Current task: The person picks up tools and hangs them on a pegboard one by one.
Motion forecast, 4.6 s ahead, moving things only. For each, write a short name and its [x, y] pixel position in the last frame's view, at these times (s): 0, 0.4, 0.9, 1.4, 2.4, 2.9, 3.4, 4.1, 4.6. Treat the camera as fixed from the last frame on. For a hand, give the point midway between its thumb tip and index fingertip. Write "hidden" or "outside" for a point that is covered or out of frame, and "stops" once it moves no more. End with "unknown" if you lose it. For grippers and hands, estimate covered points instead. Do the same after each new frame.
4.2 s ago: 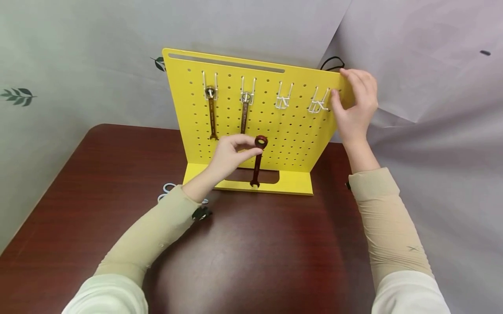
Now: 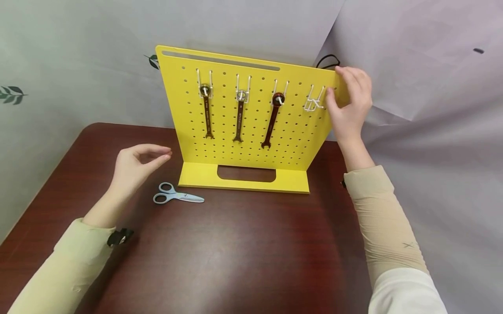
light blue scissors: [176, 195] [176, 195] [176, 195] [176, 195] [176, 194] [174, 194] [173, 192] [181, 181] [202, 174]
left hand: [162, 153] [148, 175] [149, 194] [151, 195] [151, 196] [148, 194] [149, 188] [157, 173] [183, 164]

